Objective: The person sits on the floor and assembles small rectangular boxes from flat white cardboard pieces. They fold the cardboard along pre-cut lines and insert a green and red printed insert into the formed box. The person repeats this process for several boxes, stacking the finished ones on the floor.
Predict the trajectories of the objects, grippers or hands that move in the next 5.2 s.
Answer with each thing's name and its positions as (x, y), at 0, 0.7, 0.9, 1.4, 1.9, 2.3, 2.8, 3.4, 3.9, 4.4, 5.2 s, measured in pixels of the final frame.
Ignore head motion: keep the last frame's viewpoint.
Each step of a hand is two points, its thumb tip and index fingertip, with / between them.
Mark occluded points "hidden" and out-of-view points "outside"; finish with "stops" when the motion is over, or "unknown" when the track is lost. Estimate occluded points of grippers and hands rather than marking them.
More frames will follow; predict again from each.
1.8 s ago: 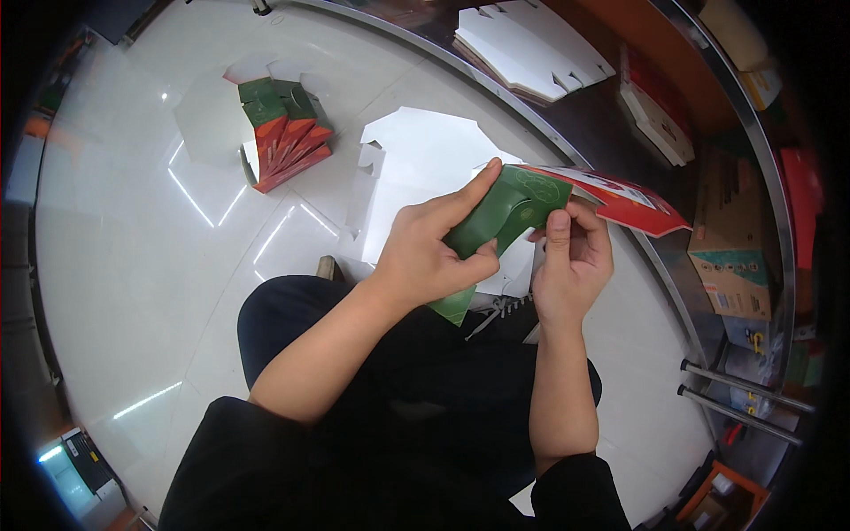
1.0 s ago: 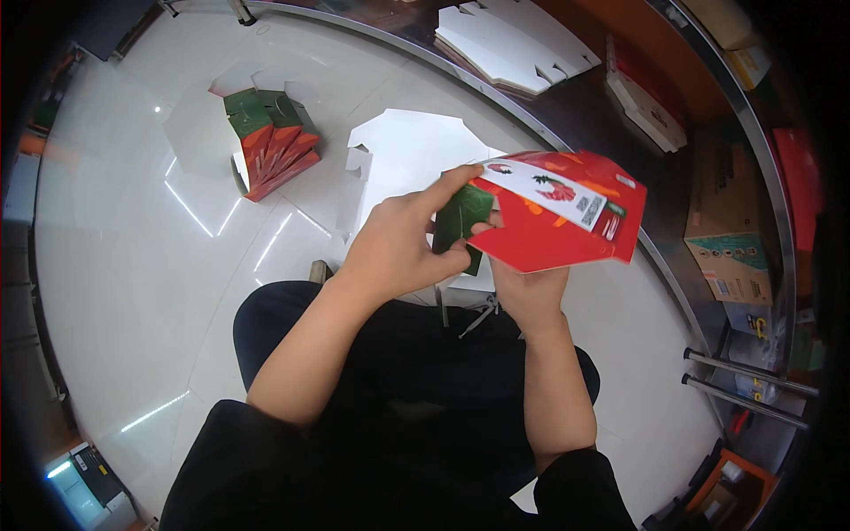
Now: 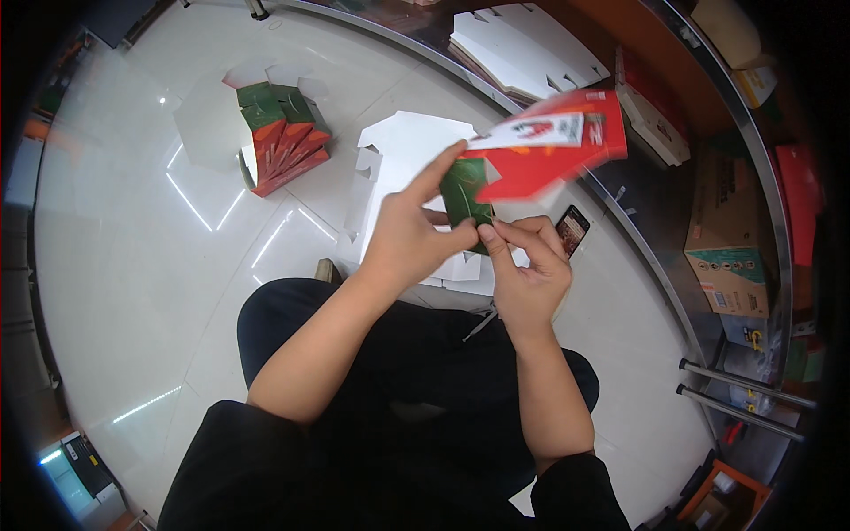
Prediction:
red and green cardboard food box: (511, 166) (446, 159) (490, 193) (499, 233) (495, 237) (497, 224) (478, 215) (494, 200) (427, 159) (173, 153) (232, 126)
left hand: (471, 221)/(461, 140) (403, 141)/(379, 123) (459, 196)/(431, 142) (476, 246)/(486, 191) (482, 248)/(474, 189) (479, 236)/(468, 178) (453, 205)/(434, 145) (471, 238)/(481, 161) (327, 140)/(324, 137) (201, 195)/(207, 193) (263, 164)/(262, 171)
right hand: (485, 233)/(496, 220) (495, 267)/(495, 233) (527, 223)/(514, 201) (573, 207)/(565, 208) (541, 208)/(539, 203) (507, 216)/(521, 212) (462, 266)/(474, 252) (484, 234)/(494, 241) (454, 282)/(471, 245) (447, 271)/(463, 207) (467, 256)/(485, 214)

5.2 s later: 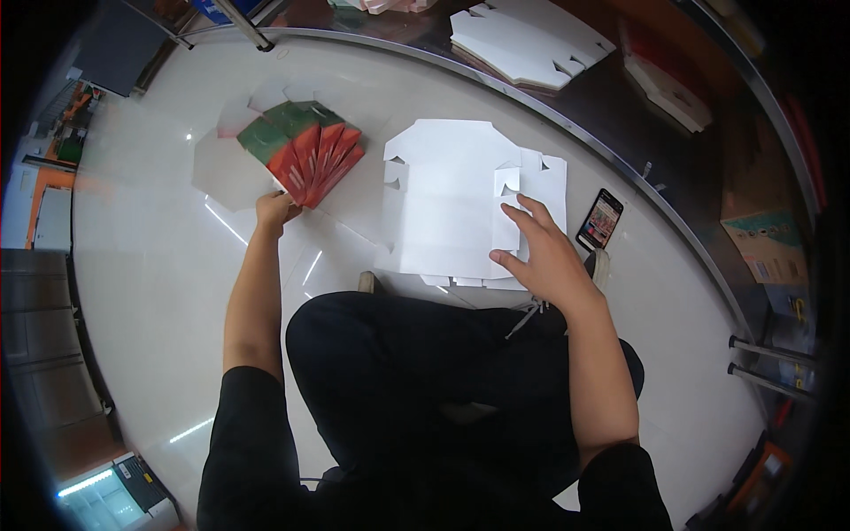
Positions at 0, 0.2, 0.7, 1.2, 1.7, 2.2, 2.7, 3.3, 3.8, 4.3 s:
red and green cardboard food box: (259, 157) (240, 173) (240, 197) stops
red and green cardboard food box: (449, 199) (444, 198) (461, 148) (464, 110) (511, 190) (500, 191) (526, 175) (521, 200) (499, 157) (487, 120)
left hand: (295, 188)/(295, 194) (273, 201)/(274, 206) (241, 244)/(230, 232) (405, 143)/(415, 130) (499, 219)/(486, 186) (472, 195)/(465, 193) (494, 222)/(476, 149) (471, 222)/(459, 158) (462, 204)/(444, 134) (449, 189)/(414, 143)
right hand: (500, 254)/(512, 210) (509, 236)/(529, 218) (549, 182)/(550, 168) (552, 192)/(558, 176) (552, 186)/(544, 191) (532, 203)/(536, 191) (540, 188)/(525, 183) (497, 213)/(508, 188) (480, 244)/(494, 189) (514, 213)/(522, 213)

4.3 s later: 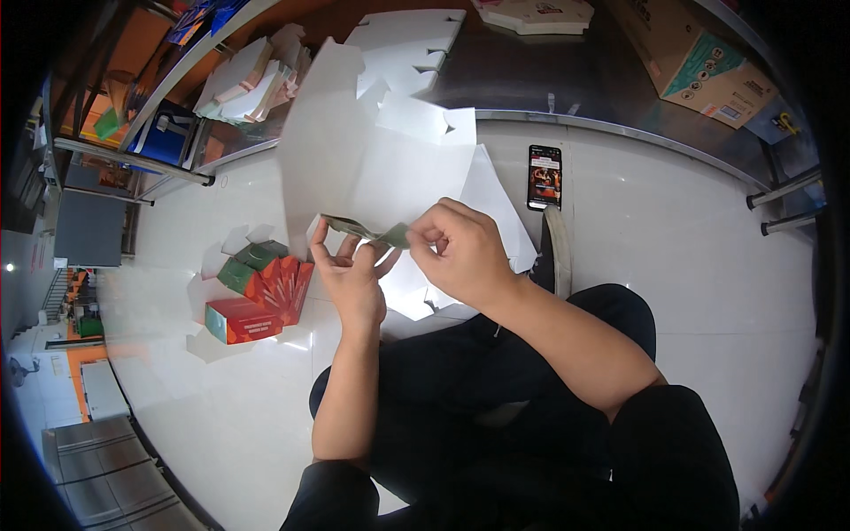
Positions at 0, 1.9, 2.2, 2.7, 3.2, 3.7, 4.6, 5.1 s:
red and green cardboard food box: (372, 166) (412, 231) (413, 235) (402, 237) (420, 238) (397, 217) (391, 197) (429, 201)
left hand: (365, 244)/(326, 222) (404, 247)/(372, 213) (413, 250)/(379, 216) (395, 254)/(357, 218) (403, 255)/(361, 201) (377, 241)/(334, 202) (292, 232)/(312, 222) (393, 252)/(388, 248)
right hand: (412, 239)/(418, 235) (422, 195)/(426, 196) (417, 206)/(417, 196) (410, 221)/(415, 193) (400, 255)/(418, 240) (408, 255)/(430, 251) (460, 218)/(446, 223) (474, 196)/(461, 200)

